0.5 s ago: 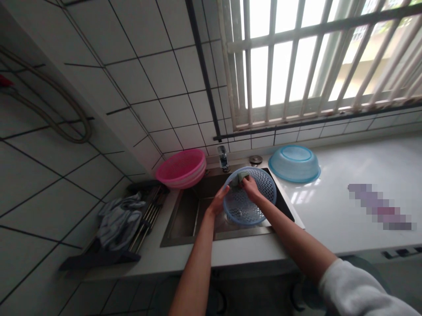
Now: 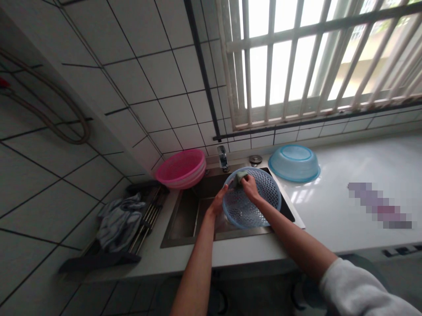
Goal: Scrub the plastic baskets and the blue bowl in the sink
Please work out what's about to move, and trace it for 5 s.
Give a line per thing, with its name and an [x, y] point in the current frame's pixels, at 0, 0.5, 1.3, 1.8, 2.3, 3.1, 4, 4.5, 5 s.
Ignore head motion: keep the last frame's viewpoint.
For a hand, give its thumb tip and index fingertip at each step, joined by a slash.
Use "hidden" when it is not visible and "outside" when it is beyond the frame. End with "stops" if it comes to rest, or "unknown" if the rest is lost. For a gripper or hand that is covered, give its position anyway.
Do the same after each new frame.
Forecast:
green scrubbing sponge: [240, 178] [233, 183] [243, 176] [234, 185] [227, 208] [240, 182] [236, 183] [227, 195] [231, 185]
right hand: [239, 178]/[238, 180] [235, 184]/[235, 186] [243, 176]/[242, 177] [235, 183]/[235, 185] [229, 209]/[228, 210] [240, 178]/[240, 181] [236, 183]/[234, 186] [229, 197]/[229, 200] [231, 187]/[231, 188]

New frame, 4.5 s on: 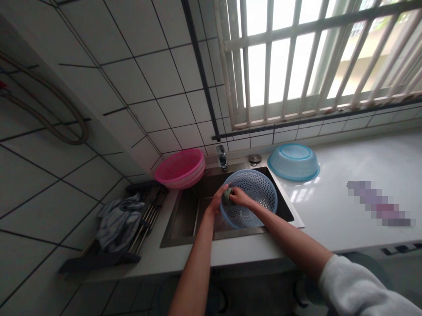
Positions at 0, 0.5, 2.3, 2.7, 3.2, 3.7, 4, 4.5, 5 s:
green scrubbing sponge: [227, 195] [230, 185] hidden [237, 179] [240, 177] [228, 195] [245, 174] [238, 180] [228, 196]
right hand: [228, 197]/[229, 200] [231, 186]/[230, 188] unknown

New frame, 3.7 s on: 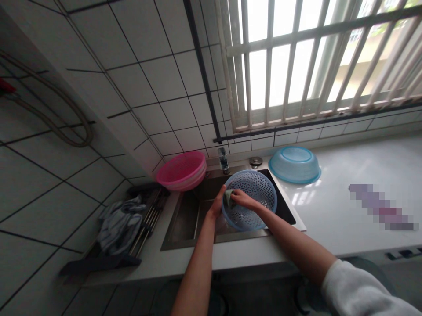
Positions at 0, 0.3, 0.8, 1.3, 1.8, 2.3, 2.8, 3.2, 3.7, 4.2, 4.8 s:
blue perforated plastic basket: [249, 201] [252, 198] [251, 200] [248, 198] [244, 194] [246, 198] [250, 201] [248, 199] [248, 200] [249, 200] [238, 197]
green scrubbing sponge: [229, 197] [246, 177] [239, 182] [229, 198] [228, 199] [226, 201] [229, 194] [244, 184] [234, 188] [230, 192] [238, 181]
left hand: [225, 186]/[237, 187] [227, 186]/[236, 182] [228, 186]/[238, 187] [225, 186]/[233, 187] [228, 188]/[227, 179] [226, 186]/[230, 184] [228, 189]/[231, 184] [229, 189]/[231, 181] [230, 189]/[233, 183] [228, 189]/[232, 183] [233, 196]/[230, 182]
right hand: [227, 196]/[229, 200] [248, 172]/[246, 175] [240, 179]/[238, 182] [226, 200]/[229, 203] [225, 200]/[228, 203] [227, 205]/[228, 207] [229, 196]/[230, 197] [242, 185]/[241, 184] [233, 191]/[231, 190] [232, 191]/[231, 192] [238, 180]/[237, 184]

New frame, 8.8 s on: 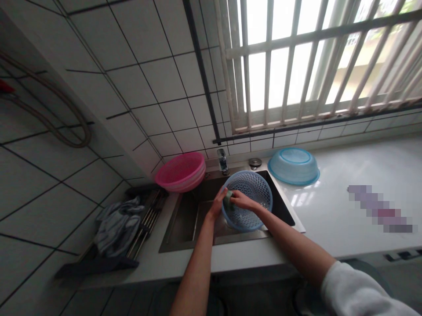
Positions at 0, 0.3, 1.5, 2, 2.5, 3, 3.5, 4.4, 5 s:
blue perforated plastic basket: [247, 202] [251, 200] [250, 202] [249, 202] [248, 191] [252, 200] [253, 201] [245, 199] [248, 201]
green scrubbing sponge: [228, 199] [240, 182] [232, 194] [229, 196] [235, 189] [239, 184] [239, 185] [229, 200] [229, 199]
right hand: [230, 200]/[230, 201] [241, 183]/[239, 184] [232, 194]/[230, 196] [231, 197]/[229, 197] [232, 192]/[230, 193] [240, 183]/[238, 183] [242, 181]/[241, 182] [228, 198]/[228, 200] [230, 199]/[226, 197]

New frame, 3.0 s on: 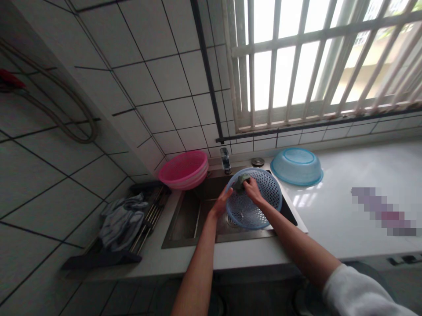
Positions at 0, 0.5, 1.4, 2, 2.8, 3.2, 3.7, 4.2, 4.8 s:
blue perforated plastic basket: [254, 199] [255, 200] [247, 197] [250, 200] [251, 202] [245, 197] [240, 205] stops
green scrubbing sponge: [241, 183] [242, 184] [231, 198] [231, 197] [240, 188] [236, 207] [227, 183] [229, 182] [235, 182]
left hand: [232, 190]/[236, 183] [235, 191]/[237, 185] [230, 188]/[228, 179] [231, 189]/[234, 182] [234, 192]/[236, 184] [228, 187]/[229, 182] [229, 190]/[231, 186] stops
right hand: [243, 181]/[241, 182] [245, 179]/[243, 181] [231, 197]/[230, 199] [232, 197]/[228, 196] [243, 188]/[239, 185] [240, 210]/[239, 209] [232, 187]/[229, 182] [238, 188]/[227, 181] [239, 186]/[234, 183]

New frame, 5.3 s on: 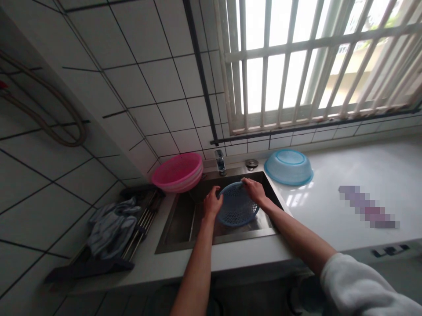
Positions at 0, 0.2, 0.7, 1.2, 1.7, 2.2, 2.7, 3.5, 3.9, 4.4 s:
blue perforated plastic basket: [237, 205] [235, 212] [233, 207] [236, 209] [238, 204] [230, 197] [235, 210] stops
green scrubbing sponge: [243, 181] [228, 187] [244, 185] [230, 185] [240, 181] [248, 182] [228, 186] [234, 187] [237, 184] [244, 185]
left hand: [222, 194]/[222, 187] [226, 195]/[227, 185] [216, 191]/[216, 189] [225, 192]/[228, 185] [225, 194]/[223, 184] [211, 189]/[212, 186] [225, 195]/[229, 186] [224, 192]/[225, 186] [221, 195]/[221, 184] [219, 193]/[219, 188]
right hand: [243, 185]/[240, 183] [234, 192]/[230, 191] [246, 185]/[244, 182] [233, 190]/[229, 187] [242, 186]/[238, 183] [249, 182]/[248, 179] [234, 191]/[229, 189] [236, 190]/[232, 186] [240, 189]/[235, 186] [246, 185]/[242, 181]

